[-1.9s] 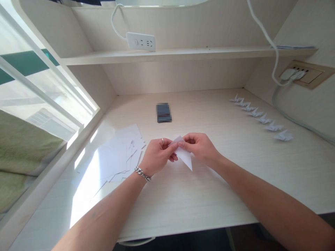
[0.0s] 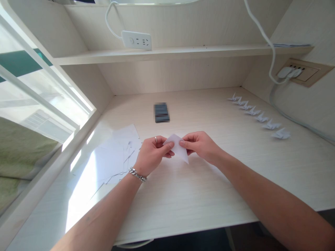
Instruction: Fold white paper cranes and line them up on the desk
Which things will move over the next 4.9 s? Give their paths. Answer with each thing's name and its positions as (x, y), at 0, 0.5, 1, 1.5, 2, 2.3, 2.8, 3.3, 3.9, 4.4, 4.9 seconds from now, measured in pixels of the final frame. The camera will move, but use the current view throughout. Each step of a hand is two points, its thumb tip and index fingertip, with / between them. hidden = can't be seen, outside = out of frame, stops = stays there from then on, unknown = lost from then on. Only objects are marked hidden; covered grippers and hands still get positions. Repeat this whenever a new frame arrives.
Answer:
folded white paper: (178, 146) (179, 152) (179, 152) (181, 154) (182, 153) (182, 153) (184, 155) (182, 155) stops
left hand: (176, 143)/(173, 146) (173, 147)/(175, 145) (170, 148)/(175, 147) (173, 150)/(176, 148) (173, 145)/(176, 143) (172, 144)/(173, 141) (174, 145)/(174, 143) (177, 146)/(172, 142) (172, 141)/(171, 139) (175, 144)/(171, 141) (175, 145)/(173, 142)

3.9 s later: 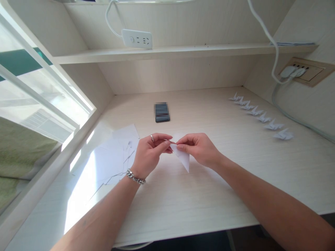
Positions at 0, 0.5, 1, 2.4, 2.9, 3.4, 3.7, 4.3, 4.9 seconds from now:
folded white paper: (182, 155) (182, 156) (182, 157) (180, 157) (175, 151) (175, 146) (176, 148) (179, 157) (185, 148)
left hand: (173, 142)/(172, 139) (175, 144)/(172, 141) (176, 145)/(173, 143) (175, 144)/(173, 140) (173, 143)/(170, 139) (171, 140)/(167, 136) (171, 140)/(167, 136) (176, 147)/(175, 153) (161, 135)/(158, 144)
right hand: (177, 147)/(176, 148) (177, 147)/(176, 148) (176, 149)/(176, 148) (175, 146)/(175, 147) (176, 144)/(177, 149) (177, 144)/(177, 144) (178, 140)/(179, 145) (177, 147)/(178, 152) (182, 142)/(185, 146)

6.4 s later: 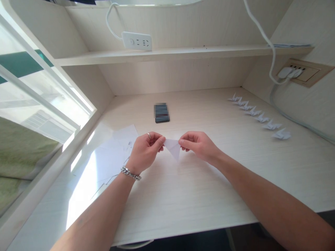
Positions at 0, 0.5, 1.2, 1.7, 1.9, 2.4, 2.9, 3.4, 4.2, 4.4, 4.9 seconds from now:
folded white paper: (173, 147) (180, 153) (175, 147) (176, 146) (179, 145) (179, 146) (179, 146) (177, 146) stops
left hand: (165, 138)/(163, 142) (169, 151)/(170, 155) (177, 146)/(174, 155) (178, 148)/(173, 153) (180, 152)/(177, 148) (175, 142)/(172, 141) (176, 143)/(176, 138) (175, 141)/(173, 139) (172, 139)/(170, 137) (172, 139)/(170, 137) (174, 142)/(171, 138)
right hand: (180, 141)/(180, 145) (182, 145)/(183, 148) (179, 140)/(181, 145) (177, 141)/(179, 140) (179, 140)/(180, 136) (178, 143)/(178, 139) (178, 143)/(178, 139) (176, 142)/(177, 142) (175, 150)/(173, 142) (175, 150)/(172, 142) (176, 146)/(173, 142)

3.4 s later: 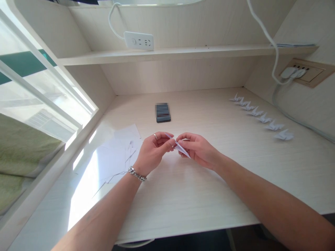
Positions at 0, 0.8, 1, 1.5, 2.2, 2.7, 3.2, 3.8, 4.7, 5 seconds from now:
folded white paper: (179, 146) (176, 146) (176, 146) (177, 145) (174, 144) (173, 143) (179, 140) (180, 144) (182, 150) (181, 151)
left hand: (176, 141)/(174, 138) (174, 138)/(172, 136) (174, 138)/(172, 137) (176, 142)/(173, 138) (172, 146)/(172, 137) (172, 147)/(174, 140) (172, 142)/(172, 132) (175, 140)/(178, 141) (178, 152)/(176, 143) (180, 153)/(176, 144)
right hand: (178, 141)/(179, 142) (177, 149)/(174, 141) (176, 150)/(174, 142) (177, 146)/(174, 141) (179, 142)/(173, 142) (182, 146)/(173, 145) (184, 140)/(176, 138) (185, 143)/(177, 141) (184, 145)/(180, 146) (183, 147)/(177, 145)

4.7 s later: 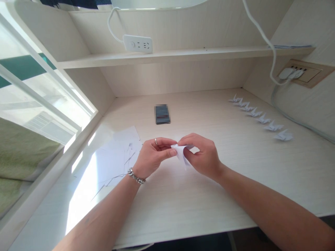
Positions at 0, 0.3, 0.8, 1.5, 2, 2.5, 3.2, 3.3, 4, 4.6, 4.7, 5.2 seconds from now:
folded white paper: (181, 152) (180, 153) (180, 153) (182, 156) (183, 155) (178, 148) (174, 138) (175, 138) (175, 144) (175, 145) (175, 146) (177, 149)
left hand: (177, 154)/(175, 145) (178, 155)/(175, 146) (176, 150)/(172, 145) (176, 151)/(172, 148) (179, 154)/(176, 147) (173, 145)/(170, 146) (169, 138)/(169, 142) (171, 139)/(170, 143) (175, 145)/(172, 148) (177, 145)/(170, 144) (177, 144)/(171, 140) (180, 149)/(176, 147)
right hand: (183, 147)/(179, 148) (182, 149)/(176, 147) (183, 149)/(175, 146) (181, 152)/(176, 150) (182, 151)/(177, 151) (180, 145)/(178, 143) (180, 141)/(178, 139) (176, 145)/(175, 139) (177, 142)/(177, 143) (178, 142)/(178, 137) (178, 142)/(177, 138) (177, 143)/(177, 144)

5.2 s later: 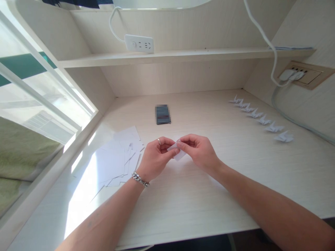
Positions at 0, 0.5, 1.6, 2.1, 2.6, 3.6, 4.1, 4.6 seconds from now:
folded white paper: (178, 150) (177, 147) (178, 145) (179, 144) (177, 145) (178, 147) (179, 147) (174, 140)
left hand: (181, 150)/(177, 147) (180, 150)/(174, 146) (175, 144)/(174, 146) (176, 145)/(173, 148) (175, 144)/(172, 148) (177, 146)/(175, 149) (178, 151)/(174, 159) (178, 147)/(173, 155)

